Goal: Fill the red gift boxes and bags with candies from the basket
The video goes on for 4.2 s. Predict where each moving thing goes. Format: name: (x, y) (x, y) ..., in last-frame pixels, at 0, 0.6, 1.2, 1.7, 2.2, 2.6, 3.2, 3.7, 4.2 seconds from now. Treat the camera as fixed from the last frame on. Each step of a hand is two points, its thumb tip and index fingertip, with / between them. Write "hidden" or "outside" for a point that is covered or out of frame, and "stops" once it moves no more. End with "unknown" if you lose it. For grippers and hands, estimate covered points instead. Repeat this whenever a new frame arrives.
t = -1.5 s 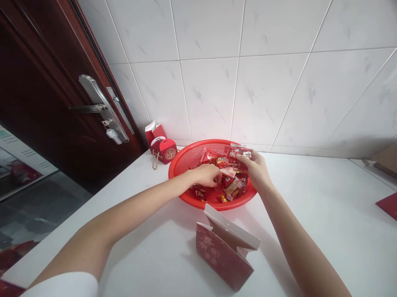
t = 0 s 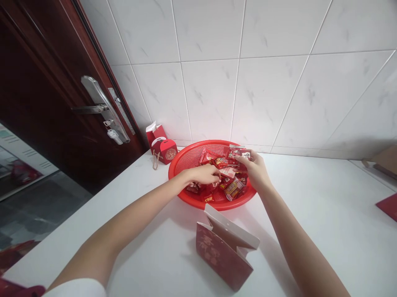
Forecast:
bunch of red and white candy packets: (239, 153) (239, 154) (239, 154) (239, 154) (239, 154) (238, 154) (234, 159) (245, 188) (240, 211)
small red candy packet: hidden hidden hidden hidden (221, 173) (222, 153) (210, 156) hidden hidden
left hand: (215, 182)/(217, 185) (214, 184)/(213, 190) (210, 196)/(210, 199) (214, 185)/(218, 189) (222, 182)/(222, 182) (221, 155)/(224, 156) (211, 159)/(212, 155) (219, 225)/(215, 241) (221, 259)/(225, 225)
right hand: (234, 155)/(237, 153) (234, 155)/(237, 153) (233, 156)/(237, 153) (233, 156)/(236, 153) (233, 156)/(236, 153) (234, 154)/(236, 152) (229, 161)/(231, 152) (230, 207)/(229, 182) (235, 221)/(221, 205)

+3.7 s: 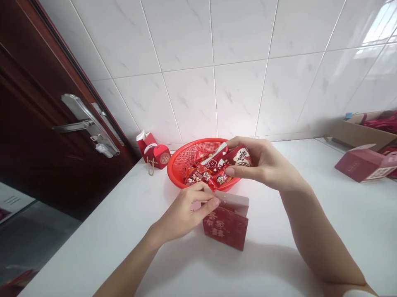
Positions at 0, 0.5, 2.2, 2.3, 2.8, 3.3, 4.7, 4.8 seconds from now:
red floral gift box with Chinese characters: (226, 221) (230, 224) (232, 230) (233, 230) (232, 227) (233, 227) (217, 194) (220, 190)
bunch of red and white candy packets: (231, 158) (231, 179) hidden hidden (224, 217) (225, 218) hidden hidden
left hand: (219, 198)/(218, 213) (224, 222)/(224, 201) (231, 248)/(222, 223) (231, 248)/(224, 222) (229, 244)/(227, 221) (233, 240)/(226, 218) (208, 168)/(214, 156) (207, 164)/(210, 154)
right hand: (223, 172)/(220, 158) (229, 186)/(217, 178) unknown

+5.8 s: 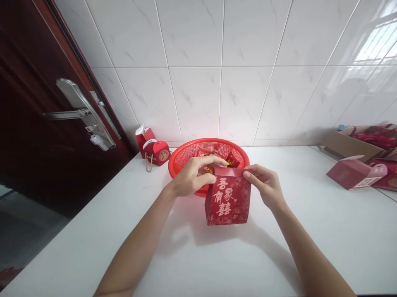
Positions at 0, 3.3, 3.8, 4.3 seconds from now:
plain red gift box with oblong window: (145, 138) (146, 138) (119, 133) (162, 208)
left hand: (219, 176)/(228, 168) (146, 133)/(148, 134) (98, 120)/(98, 115) (146, 175)/(147, 167)

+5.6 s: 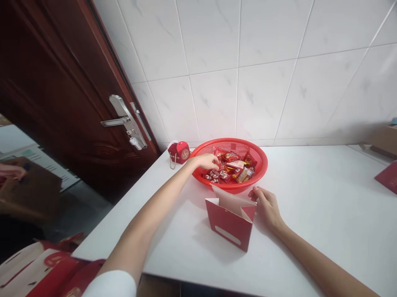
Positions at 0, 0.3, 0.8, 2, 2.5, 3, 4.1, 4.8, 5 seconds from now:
pale pink snack packet: (237, 164) (237, 164) (237, 164) hidden hidden (226, 147) (226, 147) (226, 151) (227, 152)
left hand: (218, 170)/(219, 169) (225, 174)/(222, 164) (224, 178)/(216, 172) unknown
right hand: (254, 185)/(252, 199) (249, 185)/(249, 201) (247, 186)/(248, 201) (248, 188)/(249, 201) (256, 163)/(254, 168) (230, 145)/(239, 154) (226, 153)/(228, 159) (225, 156)/(224, 157) (226, 158)/(226, 159)

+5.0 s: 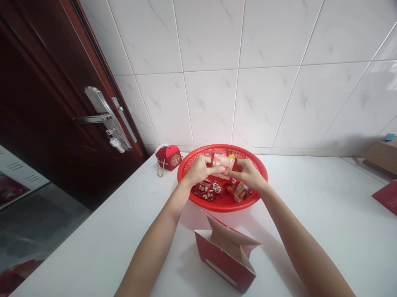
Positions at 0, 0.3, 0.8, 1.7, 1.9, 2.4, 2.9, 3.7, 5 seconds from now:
pale pink snack packet: (223, 165) (224, 165) (213, 157) (211, 191) stops
yellow snack in clear wrapper: (240, 191) (240, 191) (240, 191) (228, 169) (228, 165) (233, 159) (231, 157) (229, 156) (223, 161)
left hand: (228, 168)/(216, 173) (228, 169)/(213, 174) (219, 160)/(213, 162) (227, 169)/(229, 172) (233, 176)/(230, 177) (230, 167)/(228, 165) (227, 161)/(225, 161) (223, 159)/(221, 159) (229, 169)/(228, 166)
right hand: (222, 171)/(222, 172) (222, 171)/(223, 173) (239, 166)/(241, 168) (233, 164)/(234, 161) (233, 162)/(232, 157) (236, 158)/(238, 156) (238, 155)/(241, 155) (240, 155)/(243, 158) (233, 158)/(235, 163)

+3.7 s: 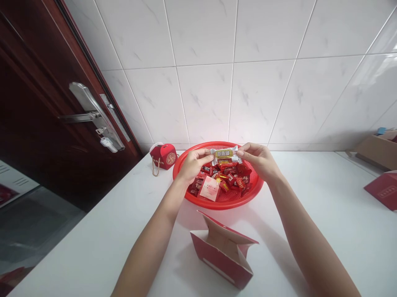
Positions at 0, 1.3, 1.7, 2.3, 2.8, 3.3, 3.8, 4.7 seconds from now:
yellow snack in clear wrapper: (225, 153) (219, 159) (211, 174) (212, 186) (218, 193) stops
small red candy with white label: hidden hidden hidden (230, 172) (217, 170) (213, 171) stops
left hand: (219, 157)/(217, 156) (225, 167)/(224, 164) (214, 178)/(210, 177) (209, 194)/(210, 190) (223, 177)/(215, 177) (220, 178)/(211, 178) (217, 172)/(221, 159) (218, 174)/(221, 168)
right hand: (236, 152)/(239, 156) (229, 156)/(231, 160) (234, 177)/(230, 179) (231, 174)/(233, 179) (226, 169)/(227, 169) (243, 187)/(237, 187) (242, 188)/(235, 188) (241, 191)/(233, 196)

